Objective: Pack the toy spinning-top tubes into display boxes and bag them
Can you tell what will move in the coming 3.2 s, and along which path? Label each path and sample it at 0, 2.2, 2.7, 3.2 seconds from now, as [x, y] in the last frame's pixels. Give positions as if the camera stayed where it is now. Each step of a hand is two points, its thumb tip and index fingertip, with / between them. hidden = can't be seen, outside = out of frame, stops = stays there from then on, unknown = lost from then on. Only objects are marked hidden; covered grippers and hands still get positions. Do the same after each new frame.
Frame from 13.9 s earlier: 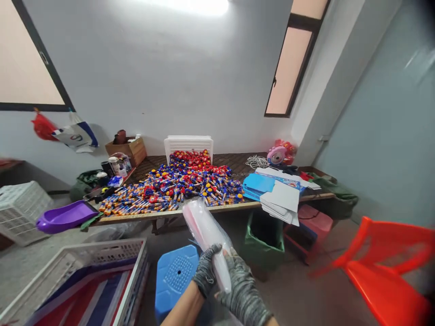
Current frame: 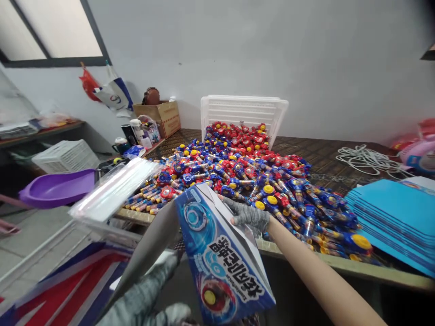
blue printed display box: [214, 254] [240, 203] [232, 201] [232, 193]
left hand: [182, 317]/[183, 244] [224, 216]/[220, 199] [208, 215]/[195, 206] [218, 216]/[214, 206]

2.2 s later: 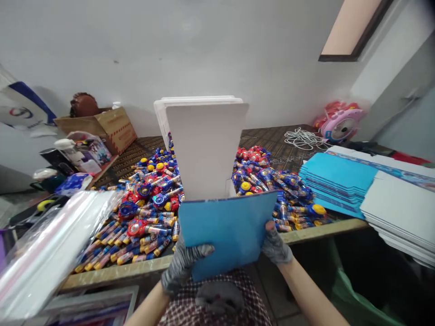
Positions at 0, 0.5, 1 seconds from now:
blue printed display box: [224, 217] [216, 215] [214, 205]
left hand: [212, 243]/[203, 217] [195, 243]/[176, 234] [205, 241]/[198, 226]

